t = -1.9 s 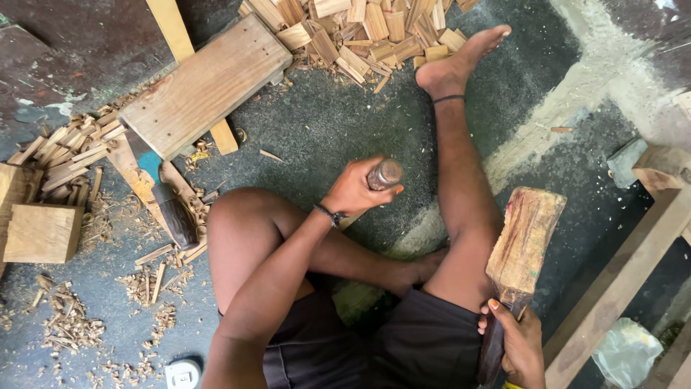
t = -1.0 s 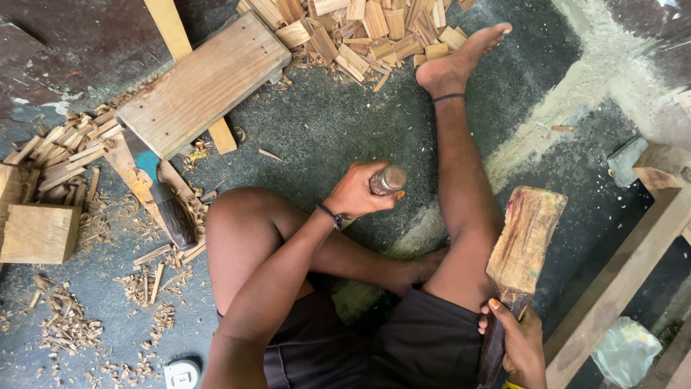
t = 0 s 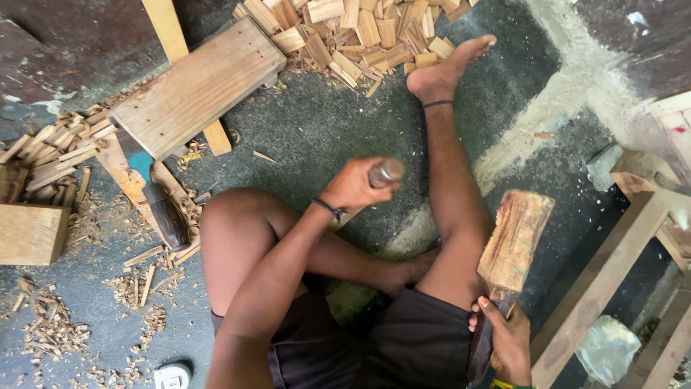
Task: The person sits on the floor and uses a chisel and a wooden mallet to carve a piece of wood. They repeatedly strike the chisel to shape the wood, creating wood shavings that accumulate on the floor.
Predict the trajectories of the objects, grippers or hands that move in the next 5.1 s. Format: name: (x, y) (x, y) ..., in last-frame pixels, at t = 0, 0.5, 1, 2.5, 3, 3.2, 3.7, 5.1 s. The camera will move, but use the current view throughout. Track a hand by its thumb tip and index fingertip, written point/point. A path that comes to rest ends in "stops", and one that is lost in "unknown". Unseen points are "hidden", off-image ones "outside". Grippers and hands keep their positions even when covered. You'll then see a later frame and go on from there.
chisel with round wooden handle: (384, 174) (388, 172) (395, 168) (403, 176) (378, 182) (375, 160) (398, 220) (369, 181)
wooden mallet: (511, 260) (645, 326) (650, 247) (470, 198) (503, 245) (521, 244) (505, 248) (505, 243)
left hand: (394, 190)/(392, 170) (397, 189)/(394, 170) (400, 183)/(397, 166) (403, 197)/(402, 182) (389, 197)/(384, 186) (390, 181)/(386, 171) (398, 232)/(401, 213) (386, 192)/(373, 178)
right hand: (484, 299)/(485, 300) (503, 133)/(514, 127) (474, 34)/(483, 43) (456, 250)/(475, 242) (478, 288)/(487, 283) (487, 285)/(485, 287) (480, 283)/(484, 280) (480, 280)/(484, 278)

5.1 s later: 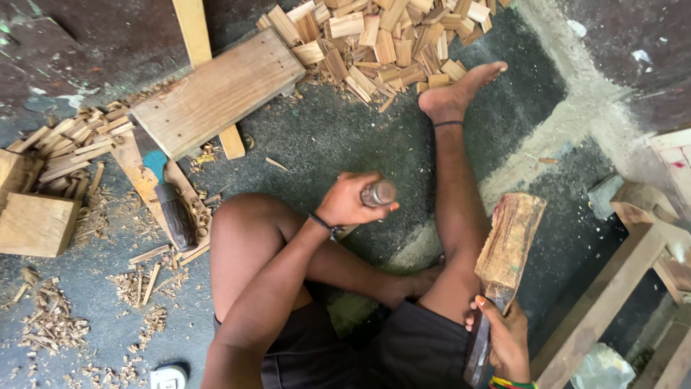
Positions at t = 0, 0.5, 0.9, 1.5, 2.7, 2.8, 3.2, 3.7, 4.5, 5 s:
chisel with round wooden handle: (377, 194) (390, 202) (386, 177) (378, 189) (335, 166) (354, 178) (370, 186) (390, 200) (387, 195) (389, 215)
wooden mallet: (505, 261) (504, 259) (497, 260) (624, 317) (495, 273) (503, 289) (507, 278) (591, 296) (534, 181) (445, 217)
left hand: (393, 207)/(381, 192) (403, 219)/(396, 203) (392, 202)/(396, 190) (390, 207)/(384, 195) (364, 178)/(354, 177) (374, 187)/(364, 184) (387, 201)/(376, 193) (398, 216)/(395, 202) (393, 217)/(394, 205) (391, 227)/(396, 212)
right hand: (480, 296)/(484, 295) (479, 295)/(484, 293) (474, 296)/(480, 294) (478, 192)/(493, 186) (467, 317)/(484, 316) (471, 323)/(486, 321) (471, 321)/(487, 316) (494, 322)/(515, 308) (484, 260)/(518, 247) (441, 276)/(473, 250)

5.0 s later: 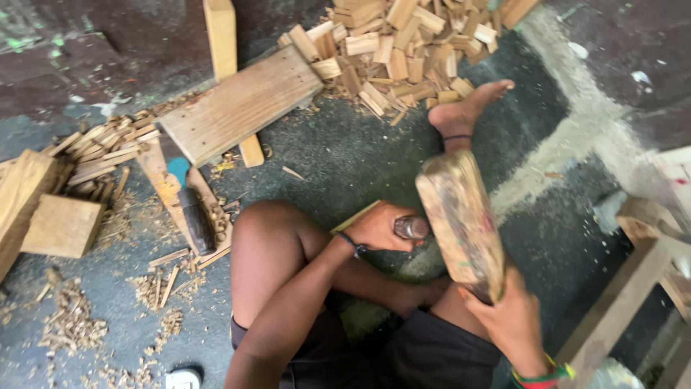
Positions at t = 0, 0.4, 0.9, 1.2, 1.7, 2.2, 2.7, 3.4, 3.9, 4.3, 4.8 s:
chisel with round wooden handle: (409, 227) (345, 165) (402, 206) (416, 218) (422, 221) (399, 183) (432, 225) (420, 197) (428, 207) (432, 206) (404, 210)
wooden mallet: (464, 230) (472, 273) (483, 273) (484, 273) (479, 271) (509, 274) (631, 334) (467, 188) (624, 336) (636, 303) (517, 294)
left hand: (411, 239)/(416, 225) (367, 170)/(363, 174) (418, 220)/(406, 209) (424, 232)/(419, 217) (429, 239)/(424, 224) (415, 200)/(405, 195) (436, 243)/(434, 223) (428, 223)/(424, 206) (433, 225)/(426, 208) (435, 226)/(428, 209) (414, 225)/(409, 211)
right hand: (461, 287)/(493, 263) (458, 322)/(476, 314) (466, 323)/(477, 318) (466, 321)/(478, 315) (464, 318)/(476, 313) (480, 320)/(494, 317) (504, 82)/(495, 83) (472, 219)/(511, 205) (524, 121)/(513, 115) (505, 96)/(500, 88) (493, 338)/(507, 329)

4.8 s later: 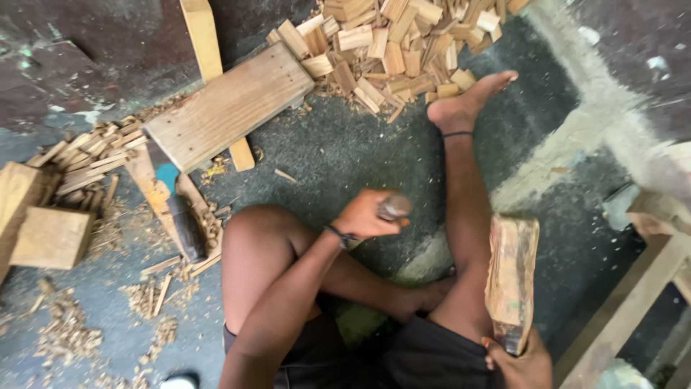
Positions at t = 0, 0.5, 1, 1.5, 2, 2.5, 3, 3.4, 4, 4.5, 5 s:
chisel with round wooden handle: (393, 209) (382, 204) (392, 214) (380, 182) (419, 216) (412, 209) (410, 194) (414, 200) (369, 189) (389, 215) (393, 215)
wooden mallet: (512, 287) (518, 286) (518, 289) (514, 290) (514, 290) (516, 290) (641, 349) (609, 290) (498, 287) (510, 283) (502, 278)
left hand: (403, 223)/(398, 209) (400, 216)/(388, 204) (412, 229)/(398, 215) (402, 196)/(395, 184) (419, 230)/(419, 210) (415, 225)/(415, 208) (420, 213)/(411, 197) (420, 220)/(417, 197) (386, 198)/(377, 190) (405, 228)/(394, 215) (406, 229)/(398, 217)
right hand: (489, 333)/(502, 323) (486, 332)/(492, 329) (489, 330)/(494, 327) (484, 331)/(493, 328) (484, 332)/(494, 329) (485, 332)/(494, 329) (501, 85)/(493, 86) (482, 111)/(483, 99) (475, 330)/(485, 323) (482, 328)/(490, 323) (476, 319)/(482, 315)

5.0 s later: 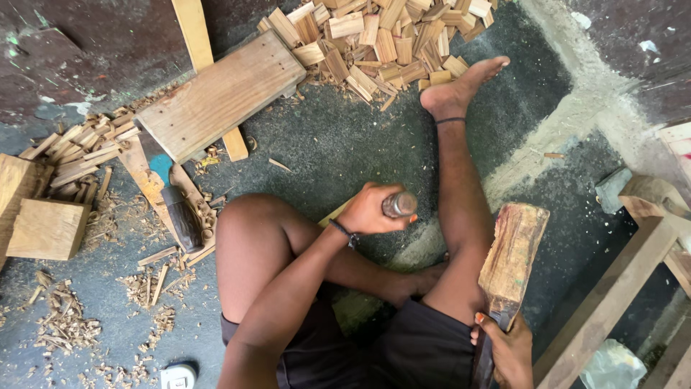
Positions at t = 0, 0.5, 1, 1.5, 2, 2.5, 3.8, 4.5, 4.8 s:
chisel with round wooden handle: (398, 205) (397, 187) (398, 191) (413, 213) (419, 208) (425, 197) (403, 191) (400, 213) (397, 215)
wooden mallet: (509, 272) (623, 341) (542, 284) (466, 230) (646, 356) (551, 183) (499, 293) (508, 291) (509, 295)
left hand: (412, 219)/(404, 207) (412, 204)/(408, 187) (413, 208)/(408, 193) (424, 223)/(425, 201) (423, 224)/(418, 207) (425, 220)/(424, 203) (417, 206)/(414, 189) (416, 227)/(401, 207) (414, 227)/(398, 210)
right hand: (480, 313)/(487, 309) (530, 52)/(524, 57) (527, 68)/(516, 74) (466, 283)/(500, 267) (521, 60)/(504, 57) (483, 144)/(503, 121) (473, 337)/(480, 330) (480, 337)/(490, 333) (480, 338)/(490, 333)

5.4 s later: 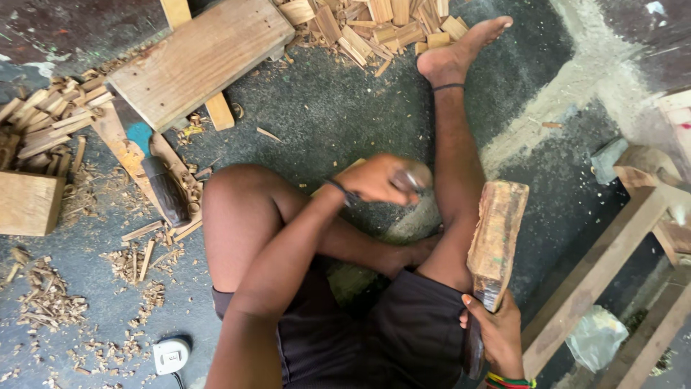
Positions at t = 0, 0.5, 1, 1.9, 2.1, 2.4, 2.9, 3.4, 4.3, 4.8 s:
chisel with round wooden handle: (410, 179) (388, 180) (391, 176) (388, 184) (395, 185) (383, 182) (374, 180) (358, 125) (356, 168) (378, 171)
wooden mallet: (494, 251) (630, 304) (603, 281) (560, 245) (621, 339) (543, 273) (434, 181) (453, 224) (546, 237) (606, 311)
left hand: (409, 204)/(417, 186) (395, 200)/(395, 185) (394, 197)/(391, 182) (384, 192)/(389, 174) (399, 202)/(399, 185) (386, 199)/(391, 185) (384, 207)/(383, 189) (375, 153)/(375, 144) (376, 185)/(362, 173) (392, 184)/(381, 174)
right hand: (467, 295)/(479, 292) (498, 111)/(496, 106) (498, 18)/(487, 23) (471, 263)/(480, 254) (509, 66)/(487, 49) (503, 26)/(495, 34) (444, 231)/(480, 211) (446, 281)/(462, 275) (479, 282)/(489, 270) (504, 25)/(487, 23)

